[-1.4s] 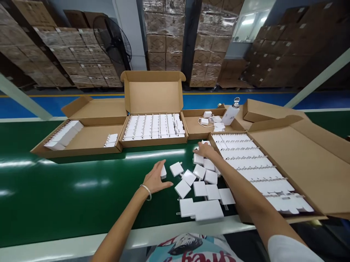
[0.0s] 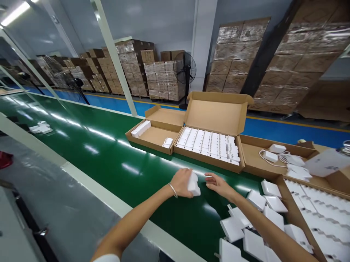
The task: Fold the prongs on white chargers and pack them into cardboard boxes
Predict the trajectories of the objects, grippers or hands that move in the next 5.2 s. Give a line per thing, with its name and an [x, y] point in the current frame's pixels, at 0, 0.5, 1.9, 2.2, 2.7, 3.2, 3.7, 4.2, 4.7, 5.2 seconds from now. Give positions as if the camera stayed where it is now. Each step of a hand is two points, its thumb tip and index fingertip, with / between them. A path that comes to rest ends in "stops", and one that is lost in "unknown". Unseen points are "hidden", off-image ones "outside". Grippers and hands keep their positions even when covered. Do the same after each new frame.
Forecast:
bunch of white chargers: [193, 185] [158, 171] [152, 125] stops
bunch of white chargers: hidden hidden hidden hidden hidden [219, 187] [191, 182] [208, 191] [214, 201] [220, 187]
left hand: [198, 197]/[196, 173] [153, 170]/[166, 163] [140, 130]/[140, 130] [156, 123]/[153, 125] [214, 179]/[215, 168] [221, 190]/[220, 179] [193, 175]/[189, 184] [213, 199]/[204, 186] [215, 207]/[216, 193] [221, 194]/[222, 181]
right hand: [206, 182]/[204, 174] [154, 169]/[153, 161] [167, 175]/[163, 173] [169, 170]/[166, 168] [223, 201]/[213, 189] [234, 183]/[233, 177] [211, 173]/[215, 171] [235, 195]/[235, 183] [246, 170]/[248, 177] [231, 172]/[232, 177]

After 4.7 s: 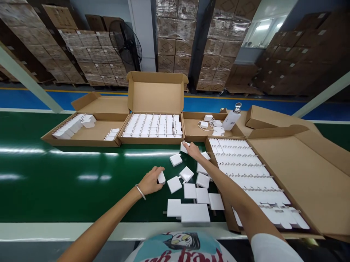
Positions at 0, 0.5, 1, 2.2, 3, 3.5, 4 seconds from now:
bunch of white chargers: [161, 177] [166, 164] [165, 170] [139, 179] [118, 191] [75, 123] [81, 131]
left hand: [162, 182]/[163, 170] [167, 168]/[167, 158] [166, 179]/[169, 164] [126, 180]/[148, 168] [119, 206]/[124, 172] [80, 134]/[78, 117] [97, 133]/[102, 128]
right hand: [184, 143]/[188, 148] [172, 148]/[175, 151] [178, 162]/[177, 152] [137, 193]/[140, 163] [121, 190]/[118, 179] [120, 165]/[114, 158] [134, 168]/[128, 161]

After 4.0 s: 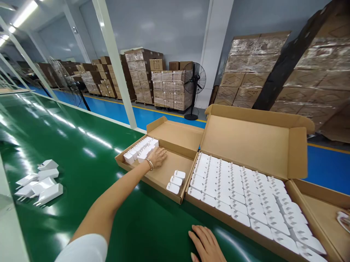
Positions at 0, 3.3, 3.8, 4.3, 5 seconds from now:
row of three white chargers: [176, 181] [133, 163] [135, 163] hidden hidden
left hand: [158, 162]/[163, 156] [127, 166]/[128, 160] [136, 163]/[135, 160] [195, 178]/[195, 171] outside

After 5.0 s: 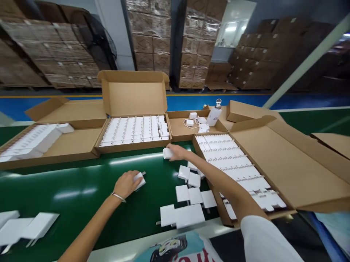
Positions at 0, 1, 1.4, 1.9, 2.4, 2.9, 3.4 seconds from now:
bunch of white chargers: [139, 180] [161, 182] [154, 183] [160, 176] [99, 197] [49, 228] [52, 143]
left hand: [150, 176]/[148, 171] [157, 190]/[164, 174] [154, 191]/[150, 167] [164, 185]/[160, 161] [79, 205]/[109, 184] [37, 245]/[69, 197] [64, 150]/[62, 135]
right hand: [174, 159]/[168, 150] [174, 169]/[175, 167] [157, 172]/[158, 169] [182, 172]/[176, 167] [103, 167]/[96, 169] [62, 177]/[69, 188] [102, 178]/[96, 175]

